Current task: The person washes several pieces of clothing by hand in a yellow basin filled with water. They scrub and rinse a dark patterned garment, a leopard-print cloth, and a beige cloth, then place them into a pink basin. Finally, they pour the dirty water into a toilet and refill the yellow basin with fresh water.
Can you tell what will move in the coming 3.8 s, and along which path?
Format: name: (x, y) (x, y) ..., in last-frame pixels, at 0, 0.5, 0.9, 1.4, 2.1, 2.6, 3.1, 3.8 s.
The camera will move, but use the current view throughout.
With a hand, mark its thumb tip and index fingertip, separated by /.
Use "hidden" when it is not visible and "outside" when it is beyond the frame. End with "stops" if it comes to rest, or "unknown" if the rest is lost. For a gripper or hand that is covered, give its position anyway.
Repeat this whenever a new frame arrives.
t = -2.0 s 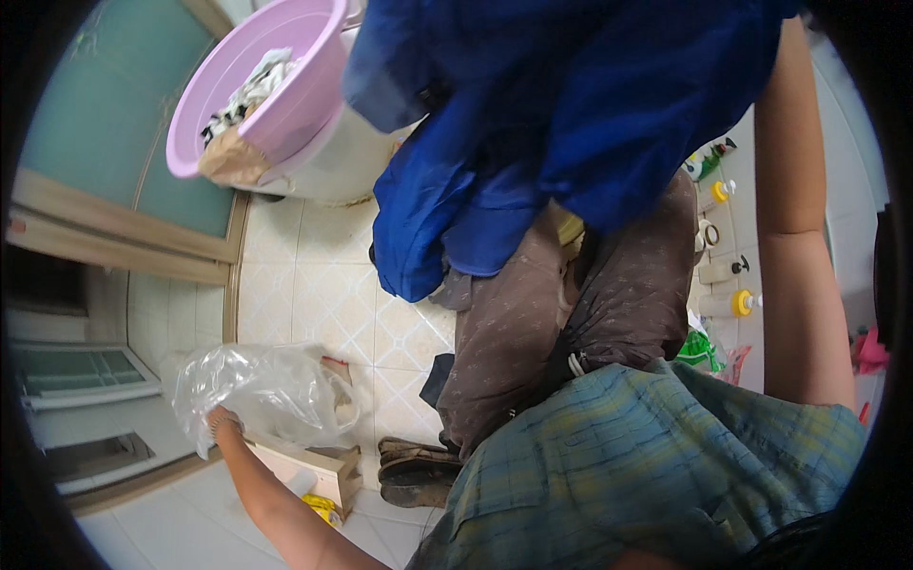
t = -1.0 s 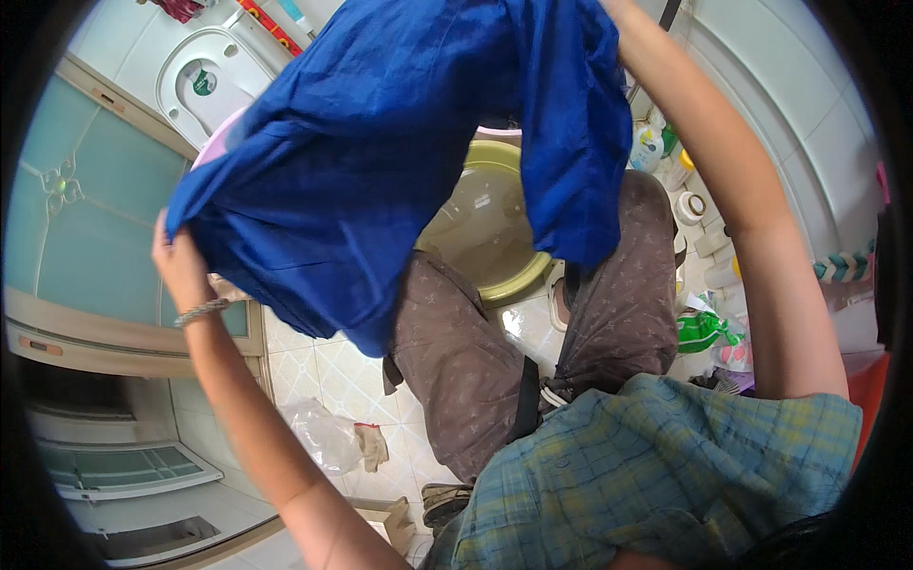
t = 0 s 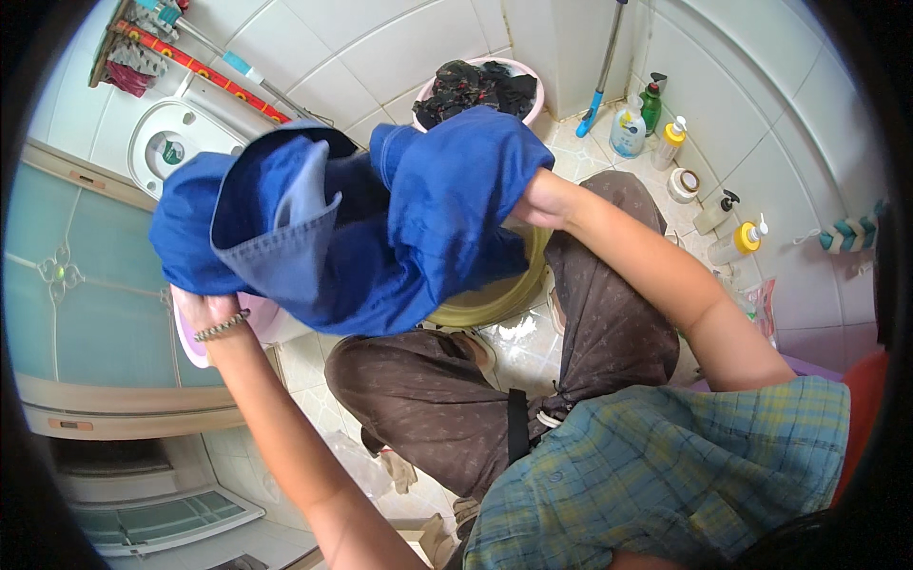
blue shirt: (364, 221) (398, 263) (399, 256) (405, 237) (455, 206) (473, 233) (451, 341) (385, 541)
left hand: (171, 252)/(181, 223) (215, 274)/(227, 236) (217, 302)/(229, 253) (263, 265)/(289, 205) (271, 258)/(283, 235) (343, 262)/(323, 228) (447, 318)/(401, 266) (416, 518)/(390, 517)
right hand: (482, 151)/(453, 161) (531, 188)/(503, 187) (526, 302)/(495, 249) (448, 273)/(437, 219) (553, 94)/(527, 92) (538, 141)/(501, 144) (496, 349)/(432, 335) (437, 223)/(420, 229)

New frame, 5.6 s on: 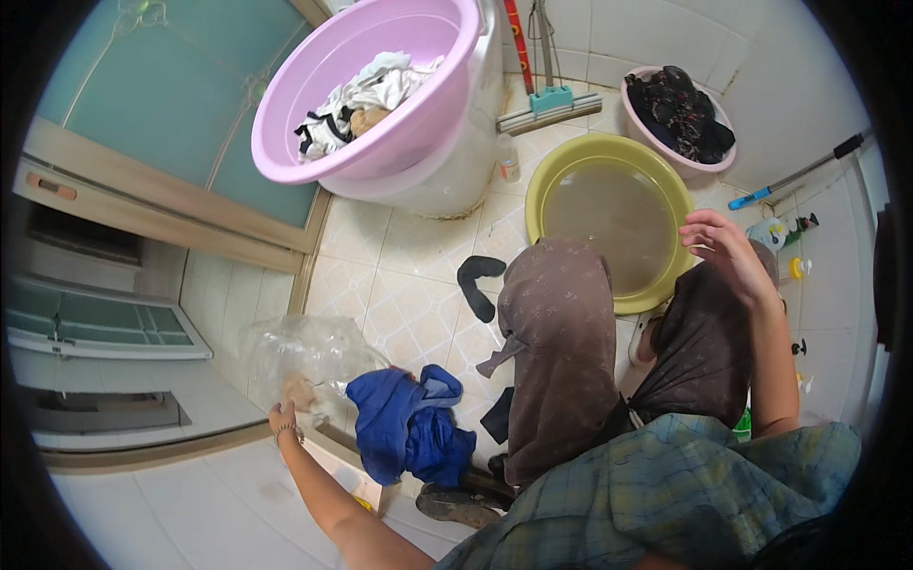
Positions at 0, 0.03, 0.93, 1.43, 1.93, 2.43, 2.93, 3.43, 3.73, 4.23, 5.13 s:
lilac basin with light clothes: (368, 93) (368, 93) (361, 108) (374, 210) (383, 317) (417, 337) (371, 348) stops
yellow basin: (609, 222) (609, 222) (609, 222) (609, 222) (609, 222) (609, 222) (609, 222) (612, 222) (612, 229) (616, 208) (482, 103)
beige cloth: (298, 392) (309, 382) (323, 373) stops
left hand: (279, 394)/(271, 394) (280, 384)/(270, 385) (316, 187)/(315, 185) (341, 337)/(332, 324) (371, 413)/(367, 407) (397, 411)/(389, 407) (414, 334)/(392, 320) (527, 225)/(519, 225) (533, 234)/(528, 240) (523, 224)/(517, 232) (360, 211)/(358, 225)
right hand: (709, 227)/(690, 222) (710, 228)/(691, 222) (651, 188)/(629, 169) (471, 146)/(471, 128) (441, 298)/(437, 280) (465, 310)/(463, 300) (685, 178)/(668, 160) (678, 211)/(683, 212) (679, 218)/(680, 227) (691, 191)/(692, 201) (594, 37)/(581, 19)

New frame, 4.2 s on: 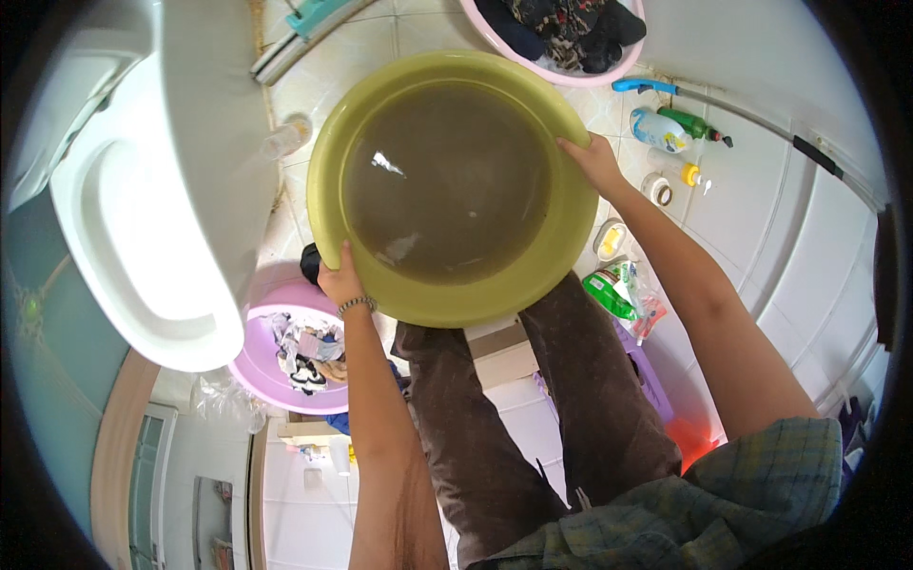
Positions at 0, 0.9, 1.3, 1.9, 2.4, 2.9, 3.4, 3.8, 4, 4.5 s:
yellow basin: (452, 190) (208, 535) (214, 527) (209, 531) (200, 536) (195, 532) (199, 522) (179, 518) (162, 503) (135, 478)
left hand: (344, 244)/(341, 246) (251, 442)/(252, 434) (261, 446)/(261, 439) (270, 450)/(258, 441) (257, 451)/(234, 437) (241, 437)/(223, 420) (234, 424)/(220, 407) (216, 419)/(210, 400) (204, 411)/(205, 395) (134, 416)/(137, 401)
right hand: (563, 142)/(562, 141) (393, 293)/(317, 157) (298, 350)/(196, 260) (252, 342)/(163, 249) (233, 315)/(177, 215) (188, 298)/(162, 206) (171, 285)/(159, 195) (133, 269)/(138, 187) (107, 258)/(119, 221) (197, 254)/(209, 223)

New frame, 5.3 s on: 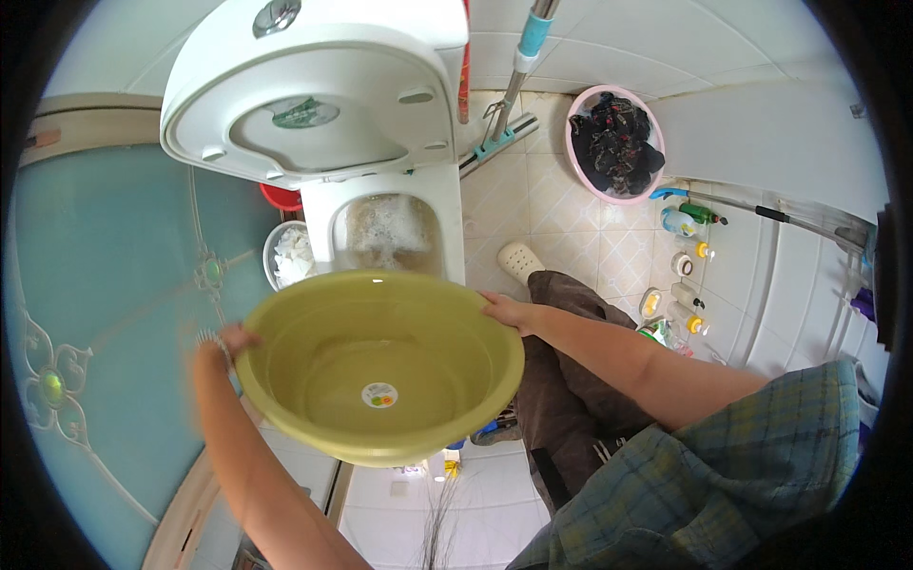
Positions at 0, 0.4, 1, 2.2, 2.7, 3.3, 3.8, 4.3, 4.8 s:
yellow basin: (379, 366) (436, 371) (709, 183) (800, 179) (770, 114) (797, 196) (766, 133) (796, 146) (802, 185)
left hand: (259, 348)/(257, 350) (374, 461)/(380, 450) (667, 311)/(652, 289) (779, 235)/(757, 234) (717, 236)/(702, 216) (730, 257)/(714, 249) (729, 225)/(701, 186) (699, 188)/(684, 164) (706, 229)/(692, 219)
right hand: (475, 315)/(467, 300) (517, 287)/(503, 243) unknown

